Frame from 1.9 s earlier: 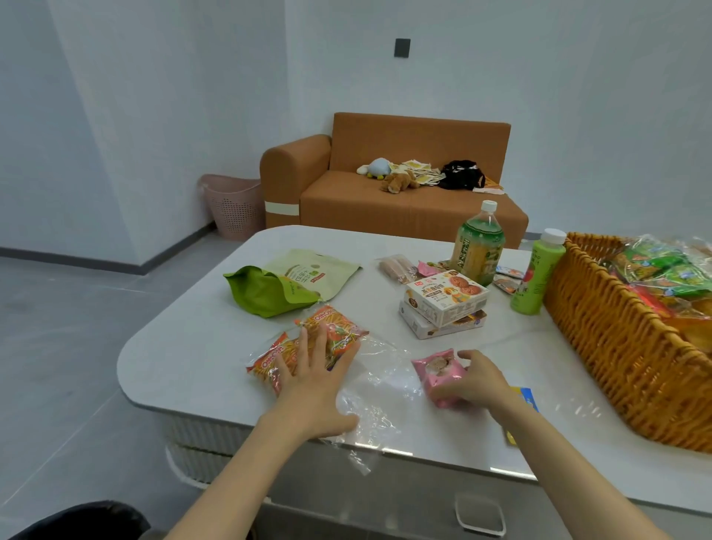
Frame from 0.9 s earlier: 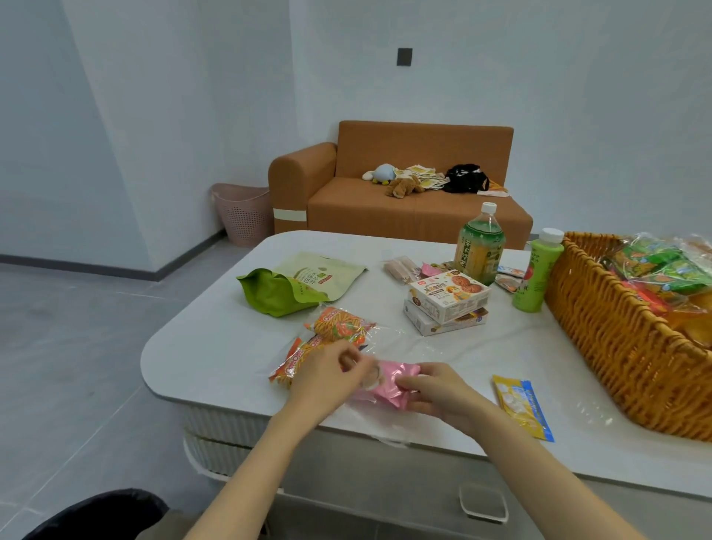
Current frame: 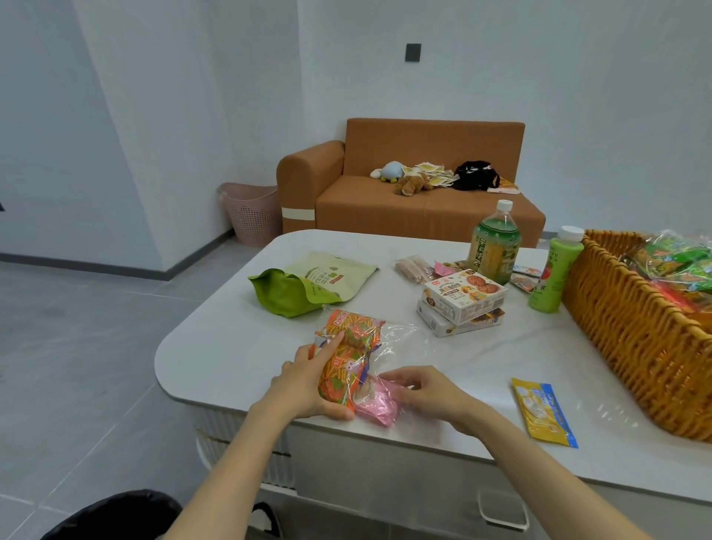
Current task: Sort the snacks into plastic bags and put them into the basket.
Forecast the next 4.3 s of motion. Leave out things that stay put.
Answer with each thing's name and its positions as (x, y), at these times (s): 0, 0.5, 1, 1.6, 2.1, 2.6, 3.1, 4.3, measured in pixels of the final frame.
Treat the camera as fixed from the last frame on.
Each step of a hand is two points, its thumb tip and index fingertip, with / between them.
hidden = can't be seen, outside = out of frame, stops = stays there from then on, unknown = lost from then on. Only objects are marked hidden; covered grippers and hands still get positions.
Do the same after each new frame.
clear plastic bag with orange snack packs: (354, 362) (364, 359) (358, 355) (372, 354) (372, 354) (372, 354) (372, 354) (348, 357)
pink snack packet: (377, 401) (389, 399) (389, 388) stops
second pink snack packet: (445, 269) (445, 269) (445, 269) (445, 269) (464, 277) (456, 276) (474, 308) (482, 354)
white cookie box with red pictures: (464, 294) (464, 294) (473, 289) (547, 329) (572, 344) stops
white snack box with brown pictures: (457, 322) (457, 322) (438, 307) (497, 349) (580, 392) stops
clear pack of brown biscuit rolls: (414, 269) (414, 269) (414, 269) (414, 269) (412, 265) (405, 269) (417, 305) (439, 343)
gold-edged brown snack packet: hidden hidden (458, 260) (458, 260) (458, 260) (445, 258) (448, 285) (490, 327)
left hand: (356, 417)/(340, 330) (404, 391)/(396, 338) (404, 349)/(398, 310) (416, 317)/(401, 289) (411, 300)/(402, 285) (405, 297)/(400, 281) (401, 333)/(415, 309) (429, 398)/(402, 329)
right hand: (387, 388)/(376, 378) (458, 335)/(467, 317) (414, 294)/(415, 275) (453, 307)/(453, 298) (408, 266)/(426, 256) (399, 271)/(417, 269) (414, 312)/(425, 309) (484, 365)/(486, 346)

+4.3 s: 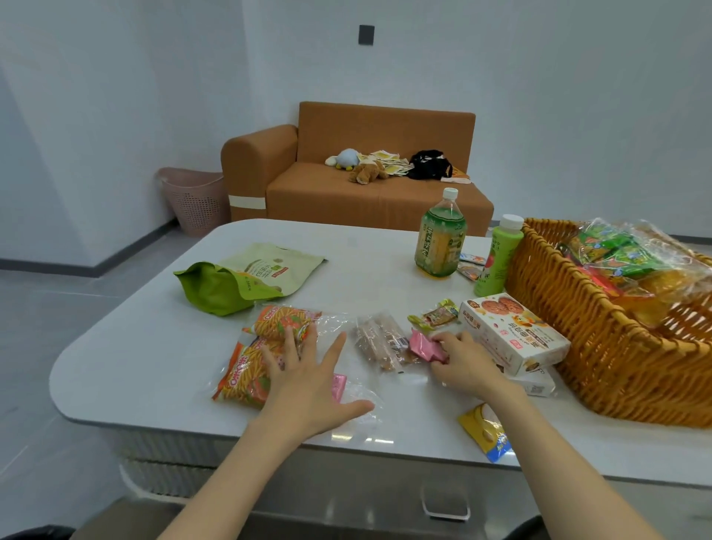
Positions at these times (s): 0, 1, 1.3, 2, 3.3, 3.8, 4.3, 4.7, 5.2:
clear plastic bag with orange snack packs: (284, 359) (276, 355) (276, 351) (293, 356) (274, 370) (257, 360) stops
second pink snack packet: (426, 346) (388, 393) (342, 373) (314, 387) (307, 408) (312, 415) (312, 415) (312, 415) hidden
gold-edged brown snack packet: (435, 317) (435, 317) (435, 317) (435, 317) (435, 317) (435, 313) (430, 303) (387, 282) (381, 263)
left hand: (369, 398)/(342, 326) (342, 381)/(331, 396) (317, 359)/(314, 368) (290, 352)/(266, 319) (316, 371)/(306, 313) (329, 334)/(351, 296) (357, 305)/(371, 280) (397, 287)/(385, 258) (382, 258)/(380, 254)
right hand: (428, 358)/(431, 337) (385, 393)/(388, 388) (354, 377)/(350, 374) (319, 381)/(316, 374) (399, 350)/(391, 338) (430, 340)/(415, 312) (434, 304)/(434, 309) (402, 252)/(400, 258) (486, 224)/(516, 207)

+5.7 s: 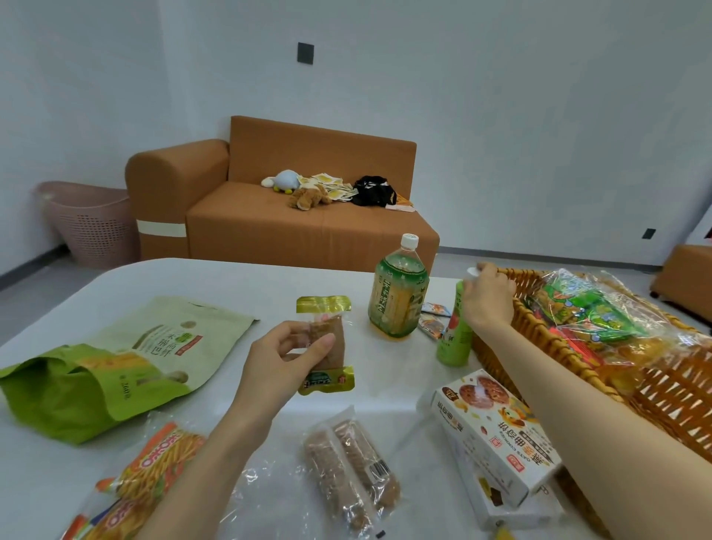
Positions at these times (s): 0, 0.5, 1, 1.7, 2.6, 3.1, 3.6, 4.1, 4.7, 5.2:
gold-edged brown snack packet: (325, 344) (294, 338) (288, 334) (293, 333) (305, 337) (312, 341) (273, 383) (242, 436) (221, 488) outside
orange-edged dark snack packet: (432, 327) hidden hidden hidden (421, 323) (409, 344) (376, 392) (370, 410) (387, 411) outside
small light green bottle: (461, 321) (367, 312) (354, 314) stops
large green tea bottle: (398, 289) (398, 289) (398, 289) (398, 289) (376, 281) stops
small blue and red sachet: (436, 311) (436, 311) (436, 311) (436, 311) (436, 311) (428, 322) (435, 332) stops
left hand: (328, 332)/(322, 326) (297, 325)/(288, 319) (292, 321)/(283, 317) (296, 321)/(287, 317) (307, 325)/(298, 321) (314, 330)/(307, 325) (280, 368)/(269, 361) (252, 414)/(239, 411) (234, 464)/(223, 450) outside
right hand: (473, 276)/(484, 265) (367, 272)/(368, 254) (361, 269)/(361, 252) (392, 294)/(424, 278) (416, 335)/(426, 318) (404, 371)/(408, 351) (386, 409)/(385, 406) (361, 423)/(386, 381) (388, 395)/(397, 383) (317, 533)/(317, 531)

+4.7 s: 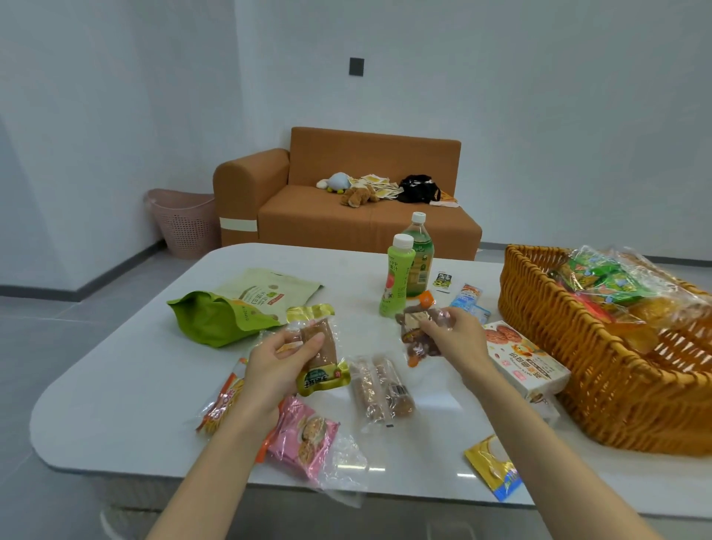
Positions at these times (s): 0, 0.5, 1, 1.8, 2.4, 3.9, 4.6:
clear plastic bag with orange snack packs: (267, 412) (267, 412) (267, 412) (267, 412) (267, 412) (267, 412) (264, 390)
gold-edged brown snack packet: (318, 350) (333, 375) (331, 376) (367, 372) (332, 379) (379, 381) (392, 446)
orange-edged dark snack packet: (421, 330) (369, 380) (373, 393) (367, 386) (374, 384) (365, 403) (388, 472)
left hand: (325, 338)/(316, 335) (344, 375)/(354, 375) (354, 383)/(344, 377) (346, 381)/(350, 365) (344, 375)/(362, 390) (348, 397)/(349, 372) (333, 416)/(319, 386)
right hand: (422, 319)/(428, 314) (376, 365)/(375, 371) (376, 382)/(380, 369) (393, 391)/(392, 389) (398, 388)/(394, 382) (406, 382)/(402, 378) (408, 428)/(410, 414)

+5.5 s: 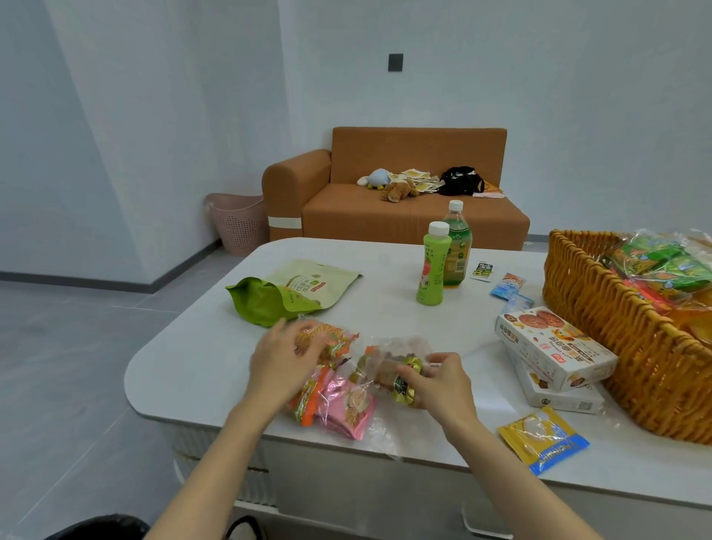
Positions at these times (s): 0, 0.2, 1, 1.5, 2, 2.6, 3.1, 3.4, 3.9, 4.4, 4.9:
clear plastic bag with orange snack packs: (328, 376) (332, 379) (329, 384) (331, 383) (327, 379) (321, 382) (316, 379) (310, 377) (309, 374) (329, 379) (335, 381)
second pink snack packet: (347, 406) (339, 409) (345, 415) (341, 413) (348, 407) (356, 413) (360, 430) (360, 423) (345, 430) (343, 403) (347, 405)
clear pack of brown biscuit rolls: (403, 351) (403, 351) (403, 351) (403, 351) (403, 351) (405, 359) (419, 356) stops
gold-edged brown snack packet: (392, 373) (384, 376) (371, 380) (375, 376) (371, 372) (373, 379) (367, 377) (364, 375) hidden hidden hidden
yellow and blue sachet: (543, 440) (543, 440) (543, 440) (543, 440) (543, 440) (543, 440) (535, 444) (487, 413) (397, 405) (367, 369) (362, 367)
left hand: (328, 330)/(317, 322) (333, 340)/(294, 326) (336, 355)/(303, 328) (335, 363)/(297, 330) (350, 355)/(317, 317) (361, 363)/(357, 320) (389, 393)/(376, 326) (383, 386)/(365, 355) (379, 375)/(363, 383) (312, 341)/(309, 321) (324, 345)/(318, 316)
right hand: (397, 365)/(421, 363) (391, 368)/(408, 374) (367, 363)/(374, 389) (356, 425)/(371, 406) (368, 403)/(384, 386) (421, 370)/(419, 368) (545, 469)/(511, 410) (477, 422)/(495, 418) (390, 405)/(388, 401) (378, 375)/(382, 376) (379, 365)/(384, 372)

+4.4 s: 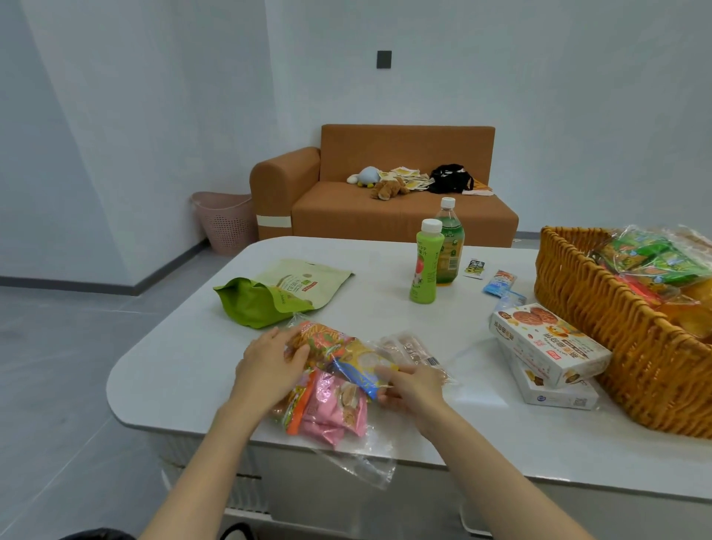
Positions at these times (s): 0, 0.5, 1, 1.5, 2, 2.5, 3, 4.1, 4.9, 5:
clear plastic bag with orange snack packs: (323, 381) (329, 383) (348, 383) (345, 375) (334, 386) (334, 386) (334, 386) (346, 345) stops
second pink snack packet: (337, 405) (341, 407) (350, 414) (351, 411) (352, 435) stops
gold-edged brown snack packet: hidden hidden hidden (382, 406) (382, 422) (382, 422) (382, 422) hidden hidden hidden
yellow and blue sachet: (363, 371) (357, 369) (381, 382) (378, 382) (391, 357) stops
small black and white sachet: (475, 268) (475, 268) (475, 268) (475, 268) (475, 268) (475, 268) (472, 268) (483, 362) (490, 407) (483, 402)
left hand: (305, 343)/(301, 322) (317, 347)/(311, 316) (340, 345)/(347, 318) (357, 390)/(360, 340) (399, 313)/(400, 293) (398, 306)/(398, 293) (399, 300)/(399, 287) (396, 393)/(378, 337) (351, 381)/(348, 383) (350, 377)/(348, 384)
right hand: (373, 376)/(377, 378) (374, 366)/(380, 373) (391, 387)/(383, 361) (393, 380)/(393, 368) (451, 314)/(449, 297) (463, 291)/(473, 274) (459, 285)/(469, 274) (499, 391)/(485, 387) (479, 422)/(496, 385) (483, 410)/(491, 385)

